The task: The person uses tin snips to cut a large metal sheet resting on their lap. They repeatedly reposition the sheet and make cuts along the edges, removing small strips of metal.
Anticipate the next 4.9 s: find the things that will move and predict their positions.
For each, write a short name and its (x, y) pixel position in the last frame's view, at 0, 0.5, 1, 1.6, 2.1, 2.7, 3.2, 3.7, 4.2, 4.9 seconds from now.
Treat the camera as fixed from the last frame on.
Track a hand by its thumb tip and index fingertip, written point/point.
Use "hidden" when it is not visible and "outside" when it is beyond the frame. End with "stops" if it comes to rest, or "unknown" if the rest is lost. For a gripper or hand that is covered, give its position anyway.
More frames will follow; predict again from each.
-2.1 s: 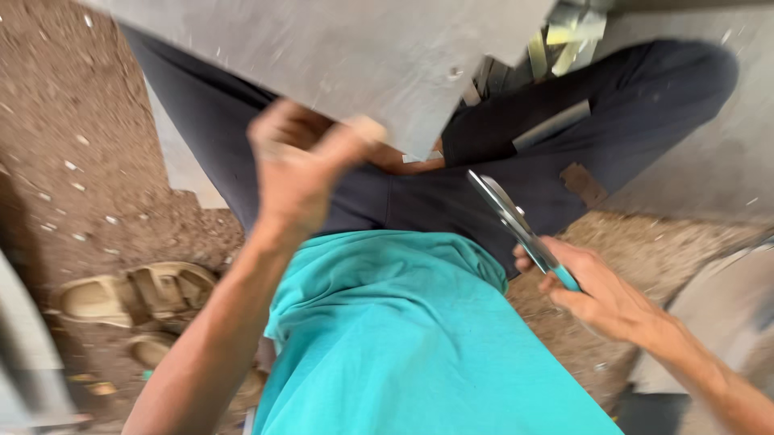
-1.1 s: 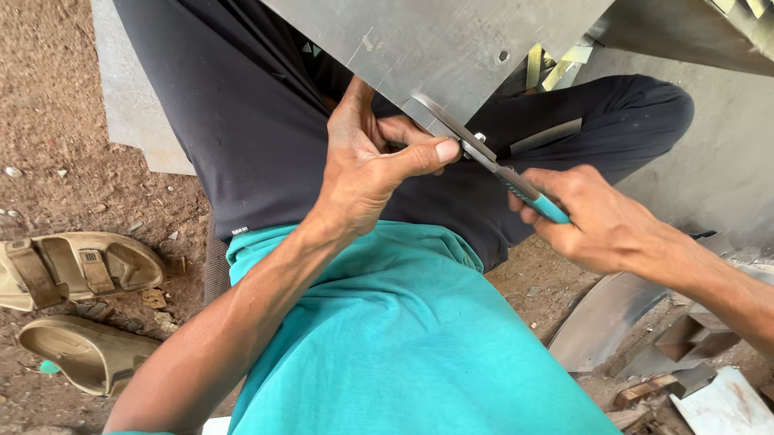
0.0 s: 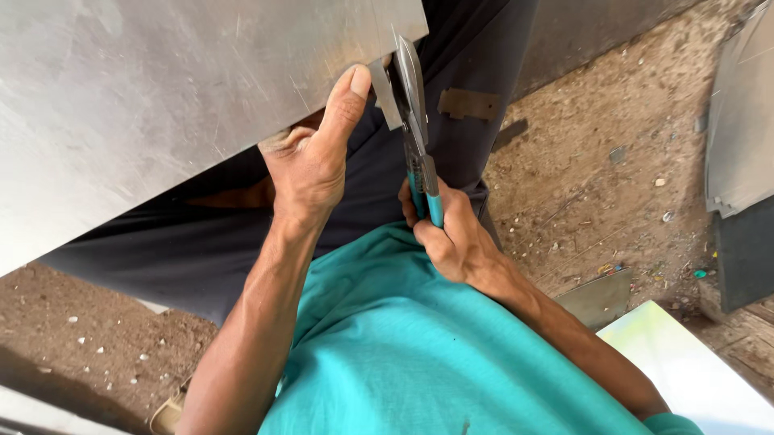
tin snips with teal handles: (418, 145) (440, 150) (451, 128) (424, 127) (448, 125) (377, 133) (455, 152) (457, 139) (387, 145) (396, 116)
large metal sheet: (175, 91) (162, 126) (158, 126) (159, 104) (150, 114) (132, 92) (123, 85) (99, 101) (103, 133) (131, 144)
left hand: (358, 89)/(351, 72) (306, 117)/(319, 104) (309, 112)/(313, 99) (332, 87)/(335, 83) (319, 103)/(320, 92) (334, 70)/(331, 63) (331, 8)/outside (328, 92)/(325, 42) (166, 126)/(181, 112) (188, 152)/(190, 133)
right hand: (426, 228)/(409, 203) (471, 232)/(444, 200) (494, 183)/(488, 176) (443, 197)/(442, 178) (501, 183)/(494, 176) (374, 227)/(370, 201) (459, 211)/(456, 200) (457, 206)/(453, 197) (439, 213)/(410, 186) (456, 157)/(449, 150)

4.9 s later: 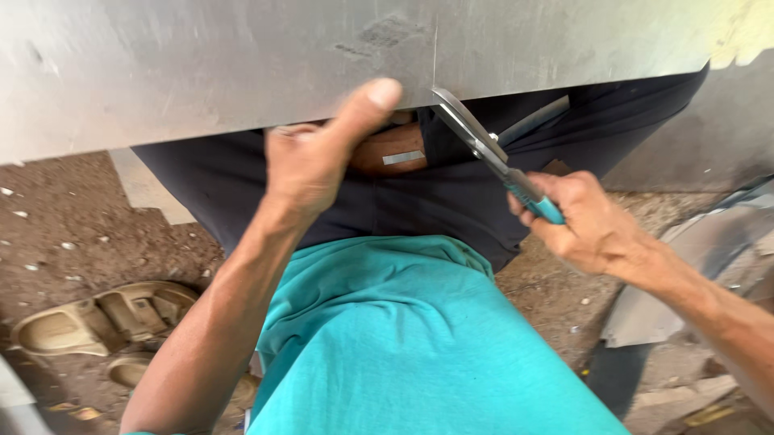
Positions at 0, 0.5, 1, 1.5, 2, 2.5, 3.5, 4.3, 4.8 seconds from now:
tin snips with teal handles: (498, 163) (471, 156) (531, 139) (523, 130) (470, 159) (354, 144) (437, 157) (426, 148) (465, 236)
large metal sheet: (333, 58) (275, 37) (312, 36) (289, 33) (139, 54) (139, 90) (177, 92) (181, 93) (130, 71)
left hand: (382, 98)/(380, 81) (490, 83)/(482, 71) (532, 15)/(522, 26) (362, 164)/(349, 54) outside (161, 138)/(196, 118) (341, 97)/(358, 78) (367, 100)/(390, 84) (388, 125)/(390, 84)
right hand: (532, 221)/(523, 212) (434, 249)/(426, 213) (534, 211)/(548, 211) (506, 208)/(502, 199) (470, 212)/(453, 205) (435, 211)/(396, 180) (446, 248)/(418, 207) (414, 222)/(410, 215) (488, 290)/(507, 250)

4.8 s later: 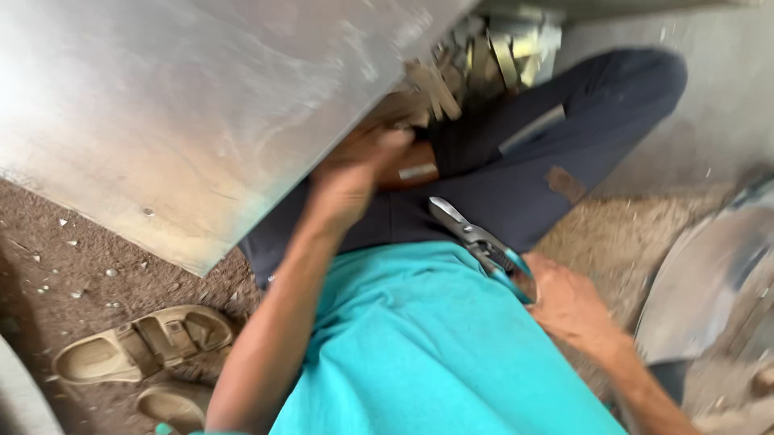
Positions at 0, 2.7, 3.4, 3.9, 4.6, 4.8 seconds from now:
tin snips with teal handles: (481, 244) (499, 246) (566, 240) (540, 191) (496, 221) (467, 204)
large metal sheet: (193, 99) (353, 29) (462, 33) (460, 47) (416, 68) (378, 75)
left hand: (407, 133)/(406, 101) (450, 133)/(442, 158) (567, 102)/(553, 110) (541, 122)/(542, 123) (338, 80)/(337, 77) (319, 139)/(313, 128)
right hand: (509, 295)/(523, 256) (598, 79)/(599, 65) (515, 290)/(508, 267) (507, 261)/(490, 239) (517, 265)/(502, 257) (510, 251)/(477, 224)

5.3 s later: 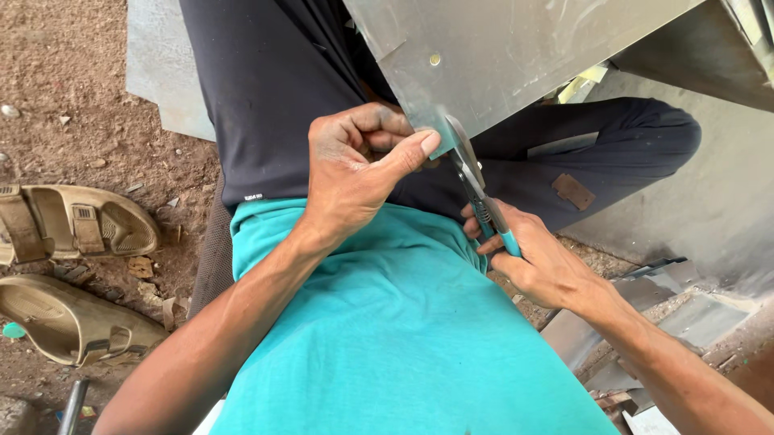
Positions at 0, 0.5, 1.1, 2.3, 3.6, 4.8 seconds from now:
tin snips with teal handles: (478, 193) (470, 175) (461, 168) (445, 107) (540, 223) (521, 204)
large metal sheet: (496, 51) (484, 53) (445, 31) outside (544, 60) (468, 55)
left hand: (430, 137)/(424, 140) (428, 147)/(415, 155) (428, 164)/(416, 165) (305, 72)/(310, 23) (578, 170)/(571, 160) (509, 151)/(500, 134)
right hand: (499, 259)/(467, 212) (491, 243)/(477, 227) (476, 220)/(473, 220) (513, 174)/(477, 145) (476, 273)/(475, 225) (486, 238)/(484, 231)

